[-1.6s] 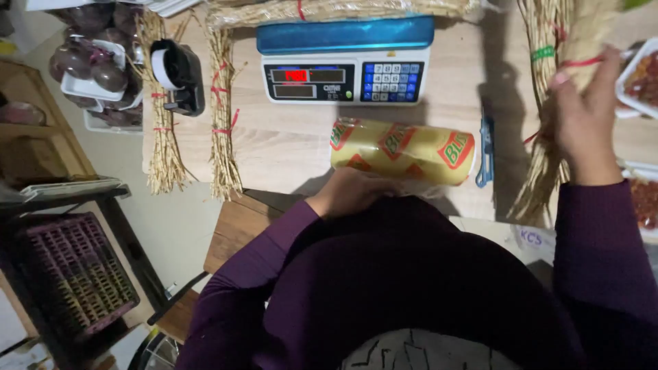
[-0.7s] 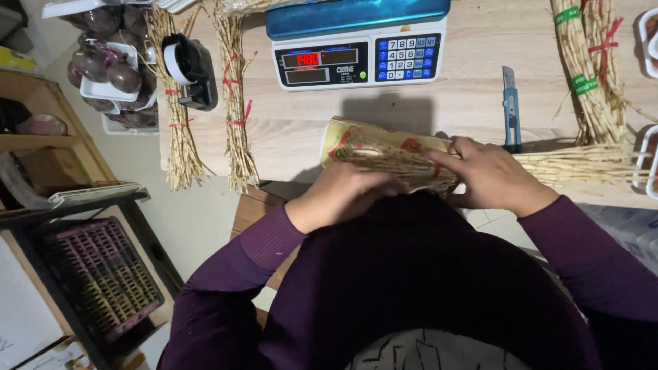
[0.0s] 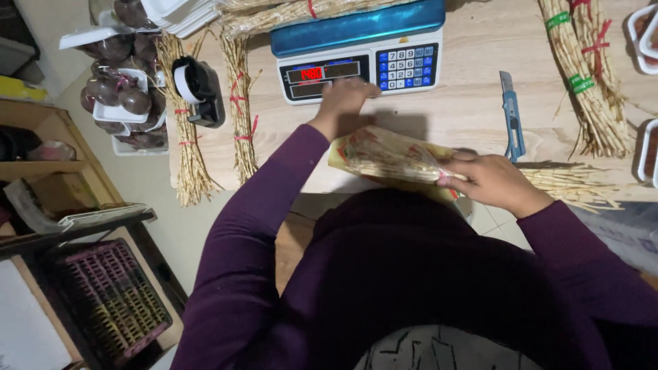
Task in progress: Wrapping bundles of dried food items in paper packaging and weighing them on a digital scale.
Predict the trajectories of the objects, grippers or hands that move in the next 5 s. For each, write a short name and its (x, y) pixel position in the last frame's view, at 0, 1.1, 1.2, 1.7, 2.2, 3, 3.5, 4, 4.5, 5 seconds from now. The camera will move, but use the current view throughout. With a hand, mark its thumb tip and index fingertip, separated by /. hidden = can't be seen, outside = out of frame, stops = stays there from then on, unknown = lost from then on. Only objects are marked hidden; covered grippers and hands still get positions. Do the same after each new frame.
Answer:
yellow cling film roll: (396, 164) (385, 126) stops
dried stalk bundle with red ties: (481, 180) (459, 174) (466, 175) (422, 157) (409, 159) (413, 155) (384, 154) (376, 163) (369, 148) (372, 159)
left hand: (377, 122)/(380, 94) (399, 185)/(394, 173) (394, 169)/(402, 146) (375, 166)/(380, 156) (402, 150)/(401, 140) (390, 164)/(380, 156) (394, 160)/(404, 140) (397, 174)/(392, 156) (393, 171)/(383, 142) (411, 174)/(393, 162)
right hand: (441, 181)/(439, 174) (411, 187)/(399, 159) (401, 186)/(387, 158) (409, 187)/(404, 153) (422, 177)/(407, 162) (405, 172)/(399, 142) (407, 173)/(396, 155) (387, 178)/(387, 145) (396, 166)/(381, 124) (424, 188)/(419, 171)

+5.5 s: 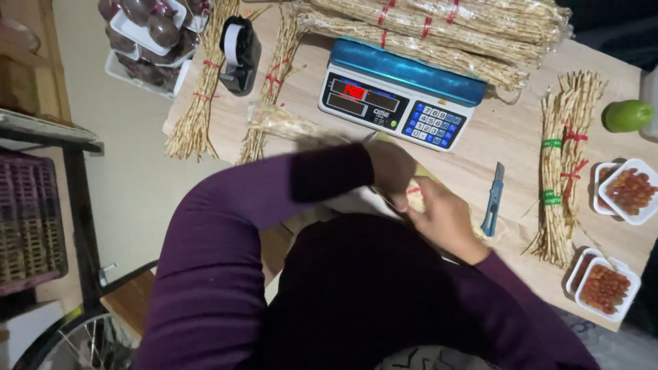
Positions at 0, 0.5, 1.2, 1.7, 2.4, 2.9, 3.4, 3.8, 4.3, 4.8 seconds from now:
dried stalk bundle with red ties: (370, 170) (370, 183) (367, 190) (370, 194) (380, 181) (381, 187) (367, 189) (372, 203) (375, 179) (394, 164)
blue utility knife: (493, 200) (493, 200) (493, 200) (493, 200) (493, 200) (493, 200) (493, 200) (496, 210) (521, 229) (463, 231)
left hand: (399, 218)/(392, 188) (397, 221)/(393, 210) (396, 222)/(383, 205) (408, 226)/(391, 200) (412, 219)/(402, 188) (404, 212)/(419, 189) (395, 218)/(408, 186) (397, 225)/(408, 197) (400, 191)/(406, 181) (427, 185)/(417, 160)
right hand: (404, 211)/(413, 180) (399, 229)/(409, 192) (411, 213)/(415, 188) (404, 221)/(413, 188) (410, 217)/(424, 185) (415, 224)/(409, 197) (407, 223)/(401, 194) (526, 190)/(532, 184) (505, 241)/(518, 238) (468, 249)/(474, 234)

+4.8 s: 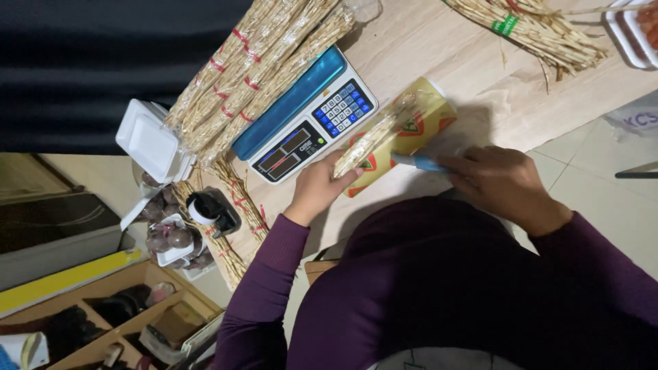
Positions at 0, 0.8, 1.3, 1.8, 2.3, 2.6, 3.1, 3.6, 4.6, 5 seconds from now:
dried stalk bundle with red ties: (327, 180) (316, 186) (309, 184) (286, 173) (294, 192) (310, 210) (319, 213) (318, 207) (319, 218) (319, 177)
blue utility knife: (430, 164) (448, 106) (501, 87) (342, 209) (468, 83) (453, 96) stops
left hand: (360, 169)/(346, 151) (355, 169)/(346, 149) (345, 165)/(341, 146) (333, 146)/(325, 126) (335, 173)/(329, 155) (372, 184)/(363, 164) (379, 194)/(370, 172) (371, 187)/(361, 158) (377, 188)/(379, 164) (334, 146)/(343, 156)
right hand: (450, 173)/(440, 157) (458, 118)/(459, 102) (515, 96)/(503, 91) (349, 206)/(358, 218) (479, 80)/(498, 39) (376, 201)/(355, 149) (385, 190)/(374, 157) (388, 178)/(386, 149) (399, 188)/(381, 129) (415, 141)/(410, 117)

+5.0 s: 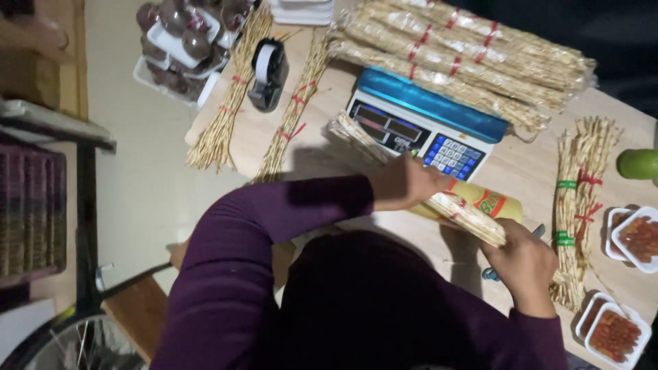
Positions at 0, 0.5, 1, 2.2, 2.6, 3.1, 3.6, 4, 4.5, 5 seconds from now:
yellow cling film roll: (471, 199) (471, 199) (471, 199) (460, 214) (464, 215) (470, 209) (470, 208) (475, 208) (474, 214) (480, 207)
dried stalk bundle with red ties: (419, 182) (492, 35) (518, 40) hidden hidden (507, 51) stops
blue utility knife: (536, 234) (536, 234) (539, 231) (541, 220) stops
left hand: (454, 179)/(432, 186) (445, 63)/(460, 32) (445, 76)/(451, 34) (407, 202)/(398, 174) (427, 195)/(426, 167) (431, 196)/(429, 194) (435, 195)/(446, 197) (460, 223)/(462, 222) (446, 231)/(449, 232) (461, 245)/(465, 243)
right hand: (482, 236)/(496, 222) (547, 287)/(547, 265) (514, 246)/(510, 240) (515, 224)/(511, 228) (515, 224)/(513, 227) (486, 213)/(495, 199) (450, 230)/(454, 221) (469, 246)/(469, 243) (547, 192)/(566, 187) (544, 209)/(554, 187)

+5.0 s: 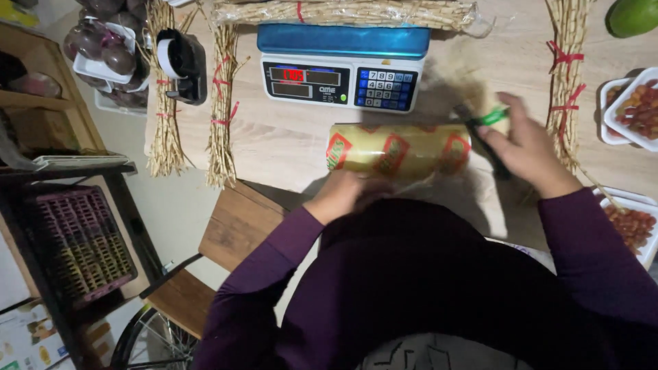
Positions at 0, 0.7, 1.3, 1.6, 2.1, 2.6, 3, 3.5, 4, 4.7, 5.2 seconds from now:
yellow cling film roll: (399, 150) (344, 156) (366, 154) (381, 148) stops
dried stalk bundle with green bands: (504, 139) (449, 164) (447, 174) (448, 165) (414, 157) (419, 178) (405, 169) (398, 180) (377, 181) (366, 159) (381, 162)
left hand: (387, 195)/(391, 191) (363, 208)/(367, 206) (339, 146)/(338, 118) (392, 160)/(393, 140) (369, 185)/(366, 181) (378, 176)/(382, 156) (384, 188)/(367, 169) (379, 180)/(380, 171) (372, 201)/(354, 182) (378, 168)/(355, 171) (373, 151)/(378, 151)
right hand: (482, 129)/(496, 98) (424, 195)/(396, 153) (412, 184)/(405, 174) (404, 170)/(403, 166) (381, 200)/(375, 160) (374, 181)/(365, 164) (370, 180)/(370, 142) (379, 201)/(384, 190) (369, 193)/(372, 168) (370, 197)/(373, 150) (387, 179)/(363, 157)

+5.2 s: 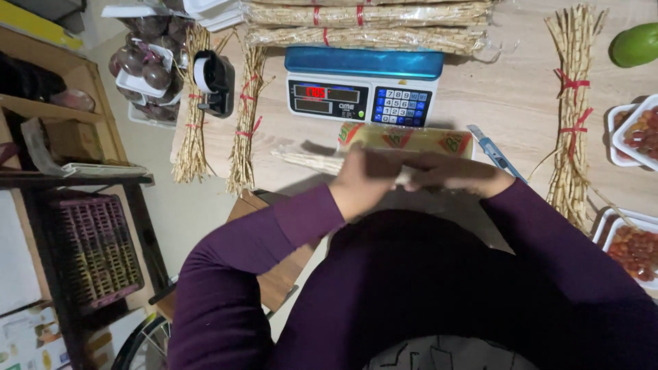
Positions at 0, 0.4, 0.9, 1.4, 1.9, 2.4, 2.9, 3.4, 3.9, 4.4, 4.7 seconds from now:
dried stalk bundle with green bands: (396, 173) (382, 177) (378, 183) (381, 170) (371, 183) (370, 181) (364, 180) (366, 181) (364, 176) (360, 168) (359, 173)
left hand: (387, 164)/(392, 163) (390, 197)/(381, 180) (388, 196)/(376, 169) (389, 202)/(382, 162) (379, 197)/(373, 176) (382, 191)/(364, 184) (389, 191)/(370, 180) (399, 183)/(396, 173) (384, 181)/(391, 174) (387, 168)/(394, 162) (391, 187)/(392, 168)
right hand: (402, 186)/(378, 167) (388, 189)/(386, 165) (382, 199)/(382, 171) (391, 184)/(384, 175) (381, 200)/(391, 170) (384, 192)/(383, 169) (386, 199)/(389, 169) (404, 195)/(395, 174) (391, 176)/(387, 176) (402, 186)/(399, 172) (498, 152)/(507, 132)

